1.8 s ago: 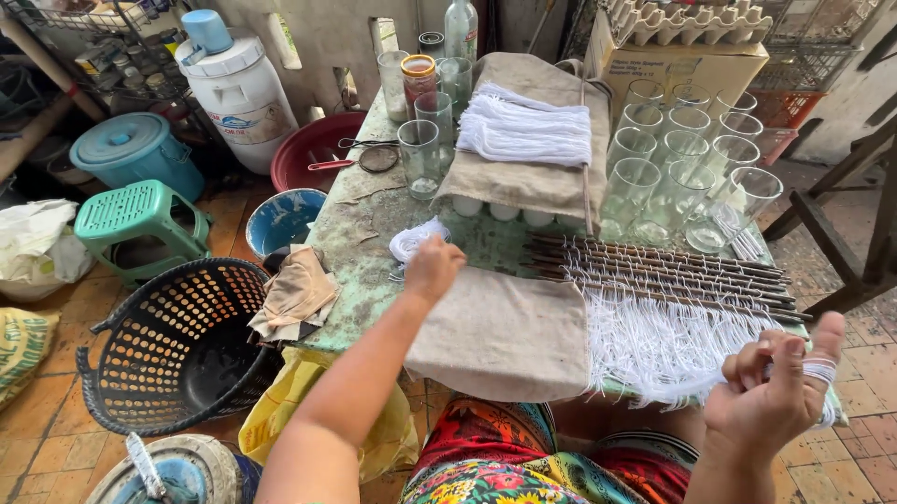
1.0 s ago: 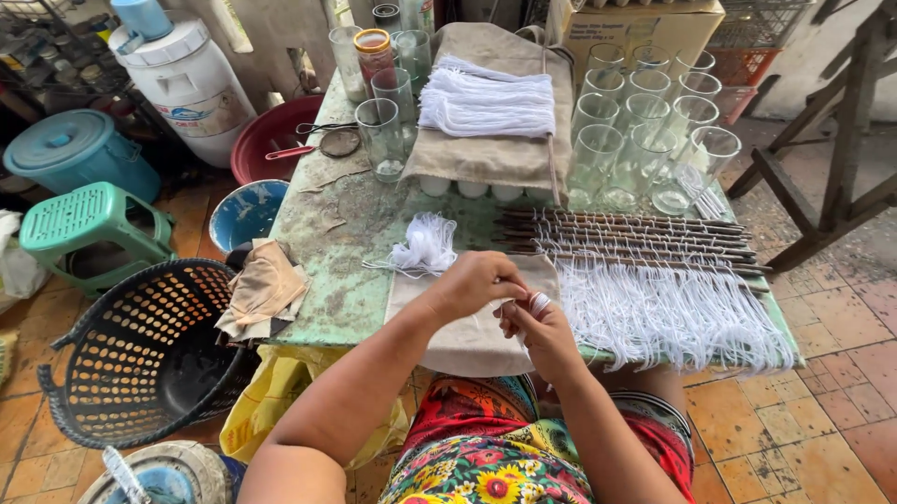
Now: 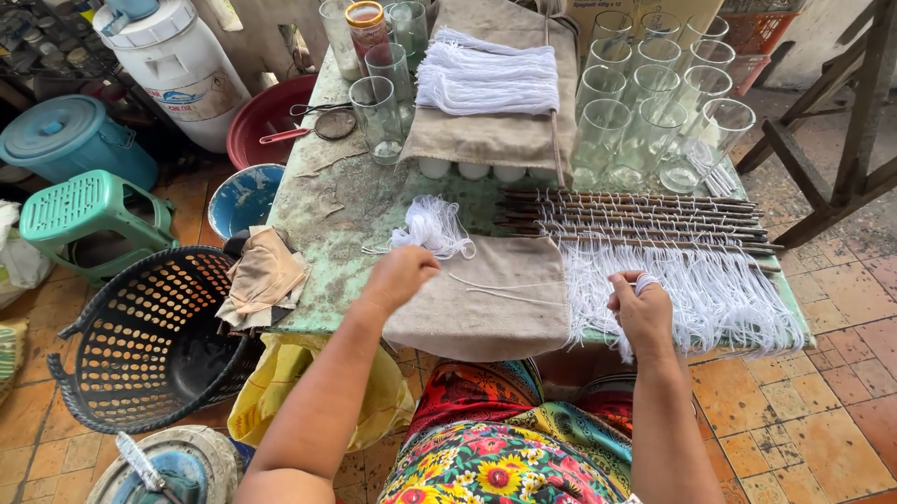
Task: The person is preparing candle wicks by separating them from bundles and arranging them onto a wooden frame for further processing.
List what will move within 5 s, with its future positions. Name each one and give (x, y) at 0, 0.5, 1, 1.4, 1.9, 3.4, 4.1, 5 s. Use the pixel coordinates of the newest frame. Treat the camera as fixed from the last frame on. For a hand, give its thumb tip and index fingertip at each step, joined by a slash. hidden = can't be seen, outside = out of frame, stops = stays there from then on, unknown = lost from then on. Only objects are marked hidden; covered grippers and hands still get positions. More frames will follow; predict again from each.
bunch of looped white wicks: (641, 287) (637, 286) (627, 307) (662, 284) (565, 296) (563, 299) (557, 315) (781, 315)
single white wick strand: (512, 288) (519, 288) (522, 280) (489, 287) (443, 297) (539, 293) (543, 298) hidden
left hand: (438, 276)/(438, 274) (461, 271)/(456, 273) (472, 288)/(462, 287) (460, 278)/(455, 275) (525, 294)/(532, 285) (528, 302)/(529, 300) (531, 298)/(533, 292) (444, 235)/(445, 238)
right hand: (619, 277)/(609, 281) (618, 272)/(610, 276) (651, 271)/(645, 271) (622, 270)/(627, 271) (528, 293)/(528, 290) (539, 292)/(539, 290) (573, 289)/(566, 299) (778, 273)/(839, 249)

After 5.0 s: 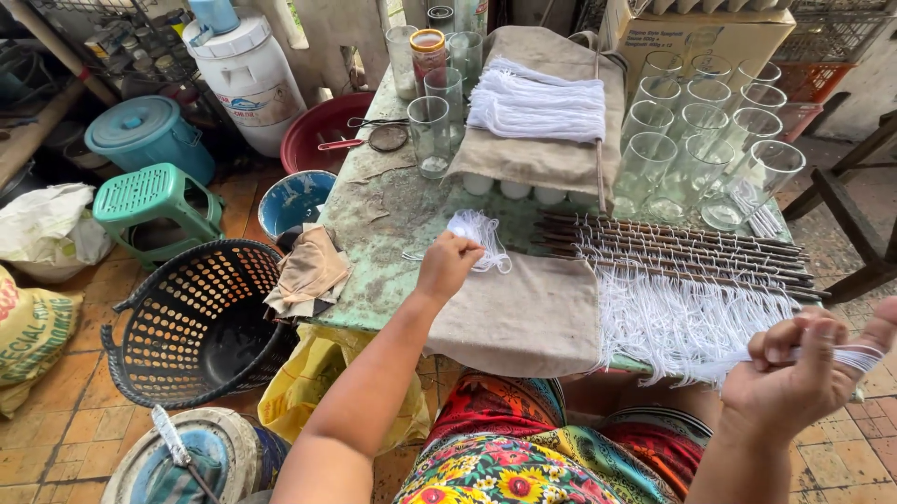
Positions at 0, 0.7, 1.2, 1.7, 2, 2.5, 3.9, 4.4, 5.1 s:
bunch of looped white wicks: (827, 358) (771, 339) (597, 334) (642, 322) (597, 325) (658, 325) (684, 323) (610, 328) (645, 319)
single white wick strand: hidden (468, 156) (585, 290) (543, 305) (525, 274) (524, 325) (528, 311) (522, 337) (526, 314)
left hand: (483, 251)/(483, 254) (459, 81)/(459, 90) (566, 301)/(581, 296) (496, 257)/(505, 249) (574, 301)/(593, 290) (460, 298)/(457, 294) (454, 301)/(451, 302) (527, 304)/(540, 286) (459, 297)/(460, 294)
right hand: (825, 315)/(891, 297) (749, 311)/(783, 277) (558, 342)/(559, 306) (606, 318)/(601, 316) (570, 320)/(565, 319) (642, 308)/(639, 308) (654, 313)/(659, 280) (586, 332)/(572, 320) (623, 328)/(611, 318)

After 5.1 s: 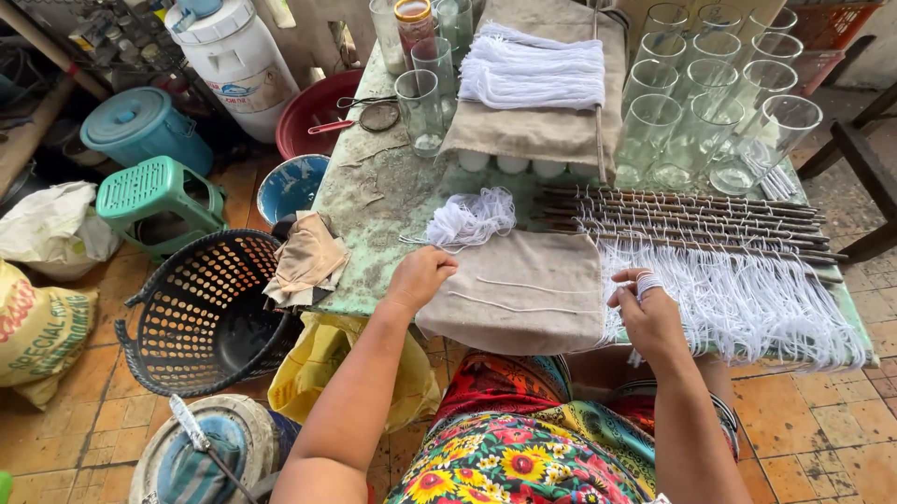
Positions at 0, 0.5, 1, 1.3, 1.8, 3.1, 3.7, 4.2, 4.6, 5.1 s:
bunch of looped white wicks: (646, 286) (650, 286) (653, 288) (666, 297) (592, 303) (603, 293) (607, 296) (594, 305) (644, 313) (682, 292)
single white wick strand: (526, 286) (529, 282) (527, 287) (522, 274) (465, 297) (553, 281) (563, 278) (562, 294) (569, 297) hidden
left hand: (457, 272)/(458, 269) (460, 282)/(455, 278) (451, 288)/(444, 289) (440, 272)/(436, 275) (560, 289)/(577, 279) (555, 282)/(552, 277) (561, 278)/(560, 276) (565, 280)/(566, 277) (527, 296)/(531, 292) (485, 207)/(487, 212)
right hand: (624, 295)/(611, 286) (623, 289)/(613, 276) (621, 290)/(616, 272) (636, 279)/(649, 256) (555, 303)/(566, 264) (570, 291)/(567, 289) (571, 288)/(571, 283) (575, 310)/(572, 323) (691, 274)/(685, 252) (654, 288)/(653, 250)

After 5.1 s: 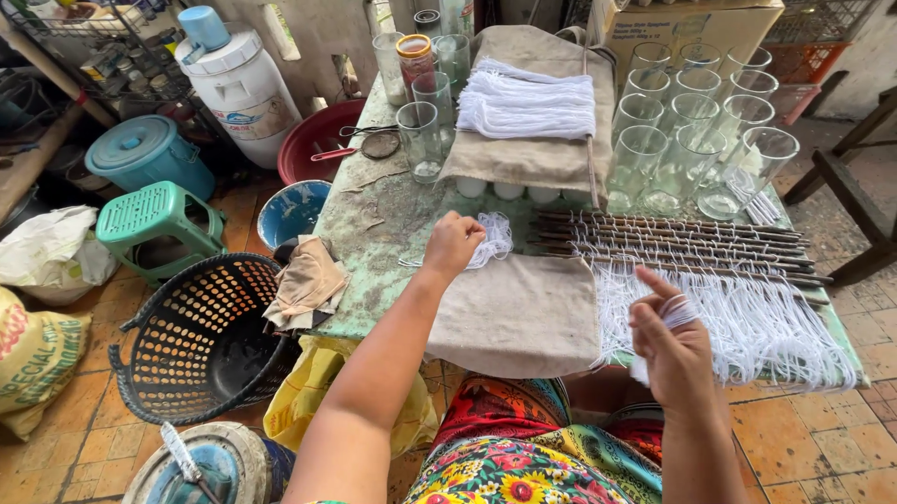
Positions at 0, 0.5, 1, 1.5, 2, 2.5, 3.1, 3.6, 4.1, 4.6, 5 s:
bunch of looped white wicks: (670, 316) (636, 325) (588, 324) (615, 337) (618, 340) (645, 323) (696, 326) (686, 323) (671, 343) (584, 330) (597, 329)
single white wick strand: hidden hidden (567, 307) (555, 301) (563, 306) (554, 327) (560, 313) (550, 320) (545, 318) (476, 327) (552, 319)
left hand: (480, 234)/(482, 238) (520, 219)/(516, 215) (576, 299)/(575, 293) (511, 314)/(497, 326) (554, 326)/(555, 309) (506, 331)/(511, 329) (510, 307)/(508, 303) (493, 322)/(488, 319) (485, 322)/(478, 322) (550, 314)/(564, 311) (547, 324)/(543, 323)
right hand: (643, 312)/(642, 275) (602, 322)/(593, 294) (563, 317)/(553, 310) (645, 298)/(636, 299) (628, 301)/(618, 300) (619, 312)/(614, 314) (674, 311)/(668, 313) (660, 309)/(653, 313) (682, 316)/(674, 313) (548, 332)/(550, 327) (560, 325)/(560, 325)

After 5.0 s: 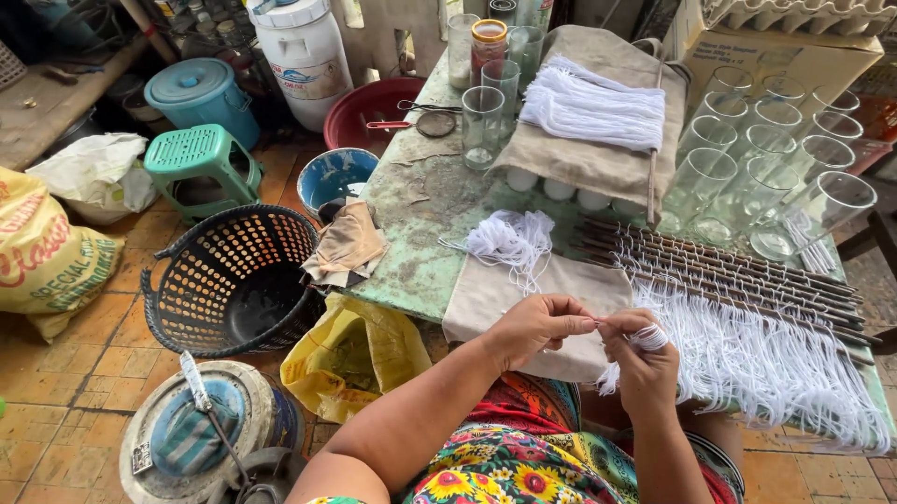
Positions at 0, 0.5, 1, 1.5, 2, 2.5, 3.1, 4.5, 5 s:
bunch of looped white wicks: (645, 339) (594, 353) (640, 333) (634, 342) (653, 354) (707, 336) (626, 337) (693, 350) (695, 349)
single white wick strand: (598, 321) (580, 309) (608, 320) (613, 321) (614, 319) hidden hidden hidden hidden
single white wick strand: hidden hidden hidden hidden hidden (537, 293) (596, 320) (566, 336) (584, 322)
left hand: (593, 325)/(589, 323) (598, 319)/(598, 314) (604, 321)/(603, 317) (609, 318)/(609, 314) (596, 313)/(597, 306) (540, 310)/(532, 308) (610, 310)/(618, 314) (525, 299)/(527, 299) (534, 313)/(528, 312)
right hand: (606, 328)/(606, 328) (596, 328)/(588, 320) (608, 319)/(604, 317) (635, 321)/(626, 332) (644, 362)/(629, 361) (674, 322)/(708, 289) (590, 329)/(584, 326) (666, 341)/(660, 343) (664, 335)/(659, 339)

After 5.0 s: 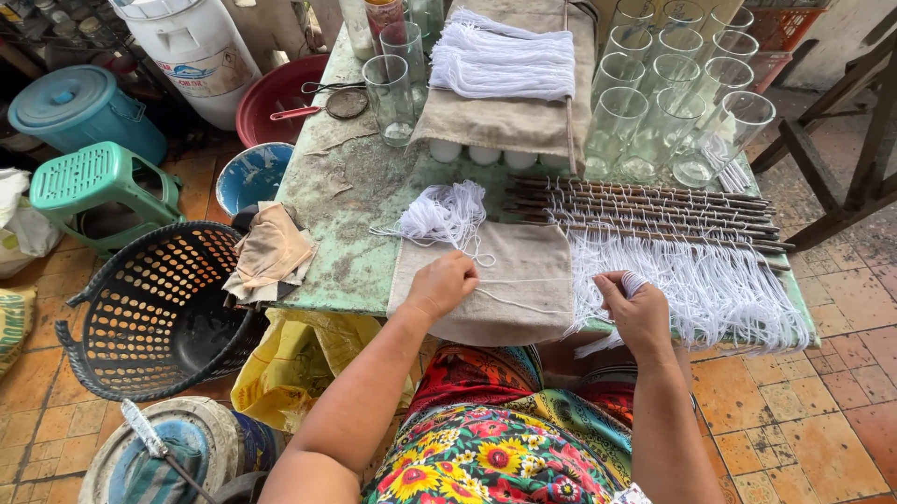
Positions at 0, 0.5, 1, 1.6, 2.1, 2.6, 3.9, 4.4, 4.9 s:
bunch of looped white wicks: (629, 287) (587, 289) (648, 279) (573, 290) (540, 312) (569, 291) (640, 281) (555, 287) (624, 296)
single white wick strand: (526, 281) (497, 289) (512, 267) (526, 279) (515, 271) (536, 278) hidden hidden hidden
single white wick strand: hidden hidden hidden hidden hidden hidden (489, 260) (518, 278) (500, 271)
left hand: (478, 281)/(473, 281) (434, 286)/(427, 286) (424, 273)/(414, 274) (528, 280)/(528, 278) (532, 274)/(531, 269) (533, 282)/(532, 282) (488, 266)/(482, 263) (522, 276)/(517, 283) (415, 271)/(412, 289)
right hand: (600, 279)/(597, 283) (564, 292)/(562, 298) (610, 267)/(610, 266) (527, 281)/(530, 275) (530, 283)/(523, 279) (540, 280)/(543, 276) (607, 273)/(633, 231) (516, 290)/(517, 277) (601, 278)/(601, 283)

